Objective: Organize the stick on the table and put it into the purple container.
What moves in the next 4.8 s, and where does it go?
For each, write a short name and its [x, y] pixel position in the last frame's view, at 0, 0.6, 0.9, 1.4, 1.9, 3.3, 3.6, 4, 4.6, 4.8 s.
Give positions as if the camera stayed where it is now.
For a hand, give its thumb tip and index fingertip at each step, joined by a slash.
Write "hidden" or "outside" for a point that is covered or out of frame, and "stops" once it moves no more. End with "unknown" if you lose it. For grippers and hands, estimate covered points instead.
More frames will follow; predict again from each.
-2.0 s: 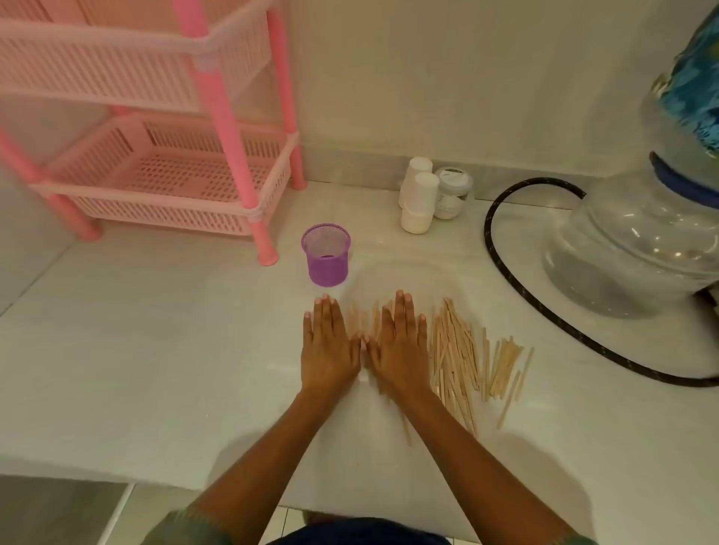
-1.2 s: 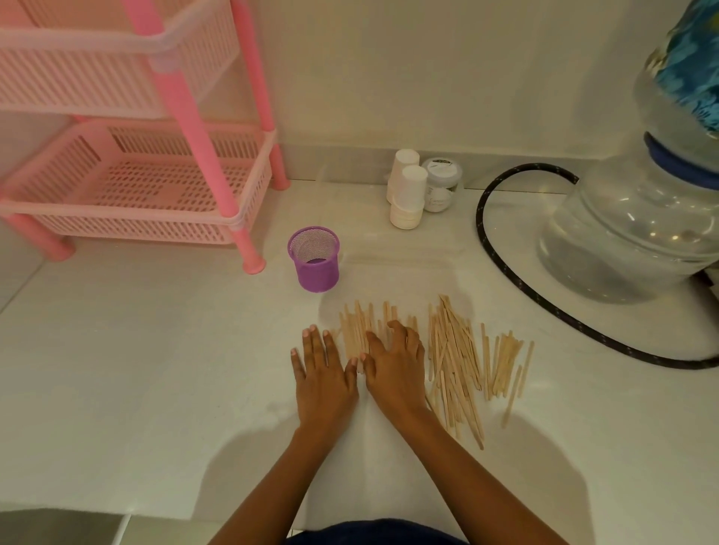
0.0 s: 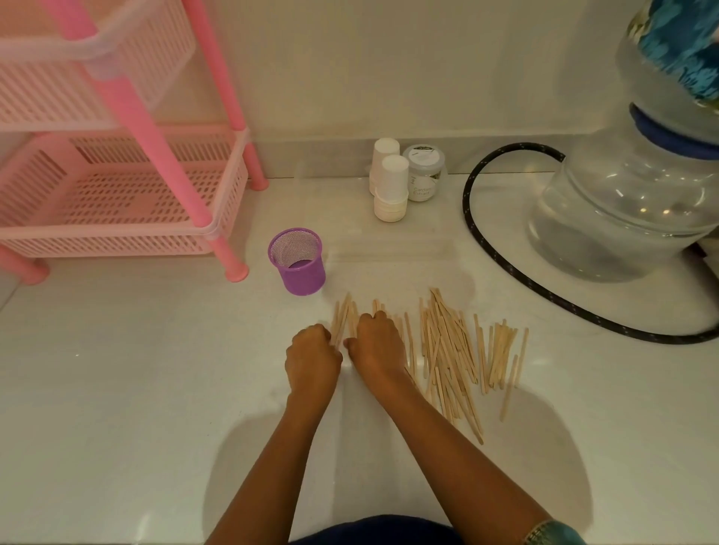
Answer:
bunch of wooden sticks: [339, 320] [343, 317] [342, 328] [347, 325] [343, 328] [275, 222] [267, 195] [274, 218] hidden hidden
bunch of wooden sticks: [355, 320] [352, 317] [352, 322] [358, 325] [367, 327] [316, 215] [292, 194] [298, 230] hidden hidden
left hand: [328, 341]/[326, 339] [338, 328]/[333, 329] [339, 329]/[332, 327] [340, 329]/[341, 334] [345, 329]/[344, 327] [279, 226]/[279, 215] [272, 201]/[272, 187] [279, 219]/[275, 211] [274, 215]/[272, 207] [285, 224]/[286, 218]
right hand: [348, 333]/[361, 322] [359, 325]/[361, 318] [361, 322]/[360, 324] [362, 326]/[365, 331] [363, 323]/[369, 328] [313, 217]/[308, 204] [290, 192]/[285, 183] [292, 214]/[291, 205] [303, 207]/[300, 203] [325, 216]/[322, 214]

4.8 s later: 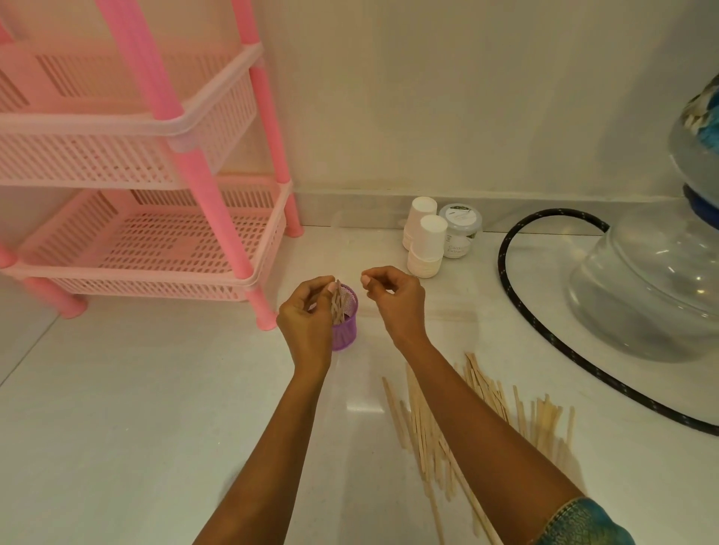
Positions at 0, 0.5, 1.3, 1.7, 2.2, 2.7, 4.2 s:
bunch of wooden sticks: hidden hidden hidden [396, 395] [396, 394] [372, 402] [378, 409]
bunch of wooden sticks: hidden hidden hidden [426, 418] [419, 403] [416, 407] [408, 409]
left hand: [327, 284]/[328, 278] [381, 343]/[380, 336] [425, 424]/[375, 398] [392, 413]/[377, 397] [388, 404]/[372, 402] [374, 411]/[355, 406] [387, 400]/[365, 397]
right hand: [366, 277]/[363, 274] [406, 334]/[414, 339] [422, 403]/[427, 400] [421, 405]/[423, 393] [408, 408]/[421, 400] [401, 424]/[425, 399] [389, 407]/[422, 392]

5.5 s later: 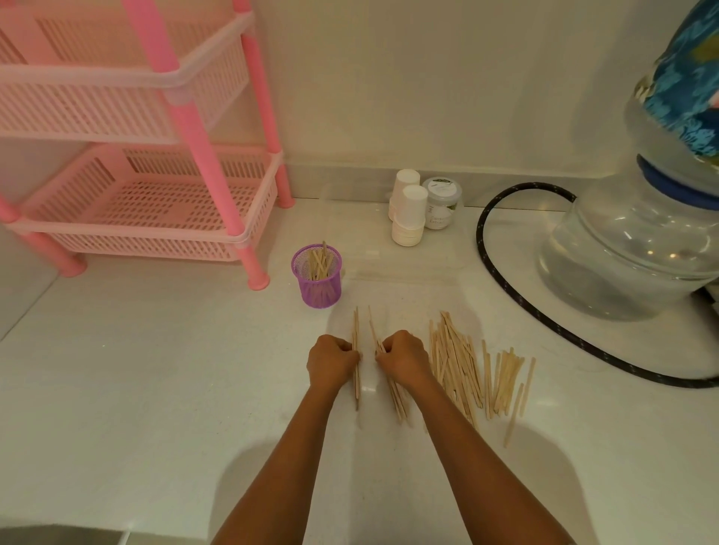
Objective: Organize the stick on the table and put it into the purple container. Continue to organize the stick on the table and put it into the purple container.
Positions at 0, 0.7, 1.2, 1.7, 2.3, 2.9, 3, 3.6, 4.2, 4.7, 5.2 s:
bunch of wooden sticks: [356, 357] [356, 339] [350, 313] [328, 266] [302, 220] hidden hidden hidden hidden hidden hidden
bunch of wooden sticks: [385, 365] [390, 342] [382, 320] [347, 272] [318, 221] hidden hidden hidden hidden hidden hidden
left hand: [358, 353]/[358, 356] [361, 337]/[359, 335] [355, 312]/[352, 306] [331, 270]/[331, 254] [305, 221]/[302, 210] [302, 234]/[297, 222] [299, 233]/[295, 222] [345, 251]/[345, 245] [391, 318]/[390, 314] [429, 389]/[419, 367] [434, 397]/[422, 388]
right hand: [384, 358]/[387, 363] [381, 335]/[378, 333] [376, 316]/[374, 310] [342, 268]/[339, 254] [312, 219]/[312, 209] [322, 227]/[323, 219] [325, 225]/[325, 218] [355, 249]/[357, 252] [397, 320]/[407, 322] [431, 365]/[425, 362] [446, 392]/[446, 373]

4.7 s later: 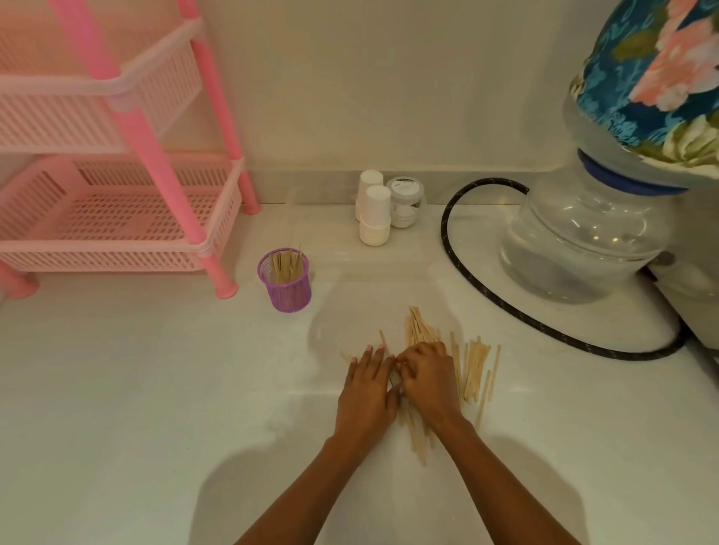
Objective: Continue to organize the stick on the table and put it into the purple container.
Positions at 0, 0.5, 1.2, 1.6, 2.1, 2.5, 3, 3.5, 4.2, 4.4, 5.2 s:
bunch of wooden sticks: hidden hidden hidden hidden [334, 391] [331, 392] [321, 382] [322, 369] [325, 362] [326, 363] [335, 368]
bunch of wooden sticks: hidden hidden [360, 343] [357, 350] [358, 351] [358, 351] [351, 346] [349, 347] [356, 359] [356, 369] [357, 370]
left hand: [401, 383]/[391, 362] [406, 390]/[395, 383] [360, 381]/[343, 348] [332, 373]/[300, 345] [319, 368]/[305, 342] [318, 363]/[308, 341] [313, 374]/[297, 358] [331, 368]/[299, 364] [359, 387]/[317, 366] [356, 383]/[316, 363] [326, 357]/[314, 360]
right hand: [402, 359]/[396, 357] [418, 385]/[417, 366] [364, 384]/[364, 366] [362, 382]/[366, 373] [334, 428]/[338, 389] [346, 433]/[338, 405] [332, 381]/[335, 363] [339, 357]/[344, 344] [351, 321]/[338, 306] [348, 343]/[332, 329] [337, 359]/[356, 355]

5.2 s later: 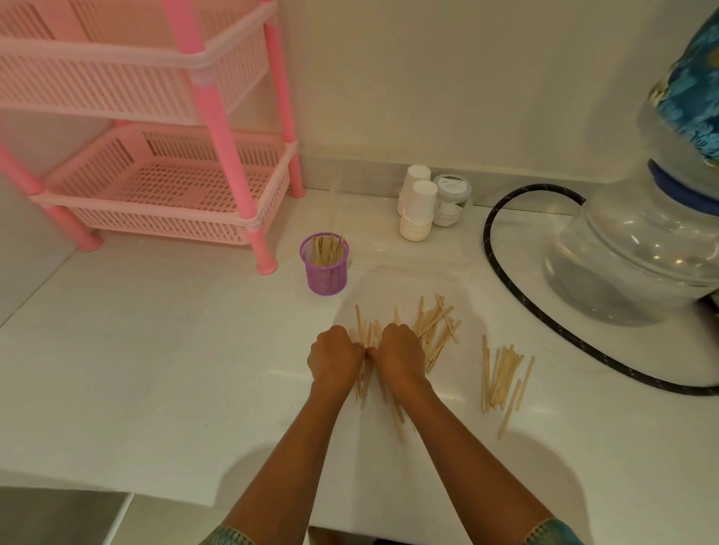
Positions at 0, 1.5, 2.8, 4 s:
bunch of wooden sticks: [363, 354] [369, 339] [346, 303] [320, 241]
bunch of wooden sticks: [384, 360] [380, 350] [379, 314] [332, 242]
left hand: [356, 342]/[344, 344] [358, 333]/[356, 334] [347, 307]/[353, 301] [317, 227]/[318, 217]
right hand: [366, 346]/[385, 345] [385, 343]/[382, 346] [368, 306]/[371, 302] [328, 224]/[329, 213]

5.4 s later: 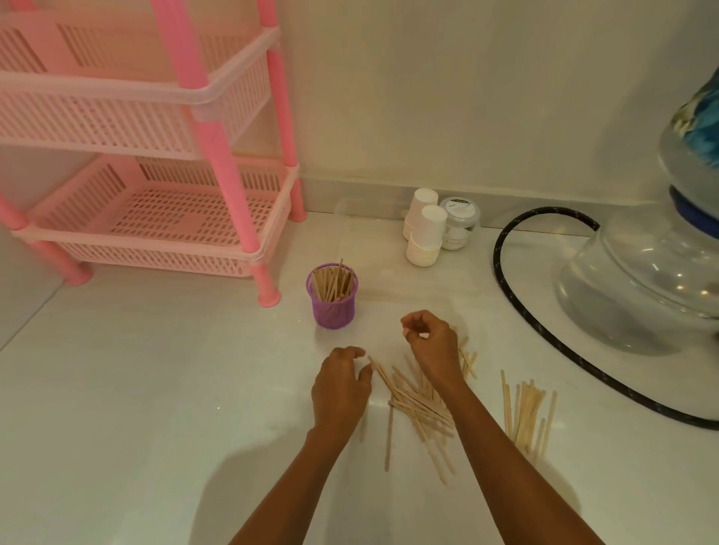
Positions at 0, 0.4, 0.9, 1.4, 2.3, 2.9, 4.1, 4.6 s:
few wooden sticks: [389, 433] [389, 432] [386, 432] [383, 415] [386, 413] [386, 415] [373, 397] [376, 394]
bunch of wooden sticks: [412, 399] [412, 402] [422, 407] [421, 398] [414, 392] [418, 400] [416, 387] [430, 394]
left hand: [371, 360]/[362, 347] [393, 373]/[364, 360] [389, 376]/[368, 360] [394, 401]/[350, 388] [385, 409]/[376, 405] [385, 418]/[363, 409] [378, 391]/[369, 389] [374, 391]/[378, 386]
right hand: [407, 329]/[400, 322] [411, 384]/[416, 364] [417, 408]/[419, 386] [418, 401]/[425, 392] [420, 398]/[419, 405] [427, 392]/[422, 402] [417, 384]/[414, 390] [424, 385]/[426, 395]

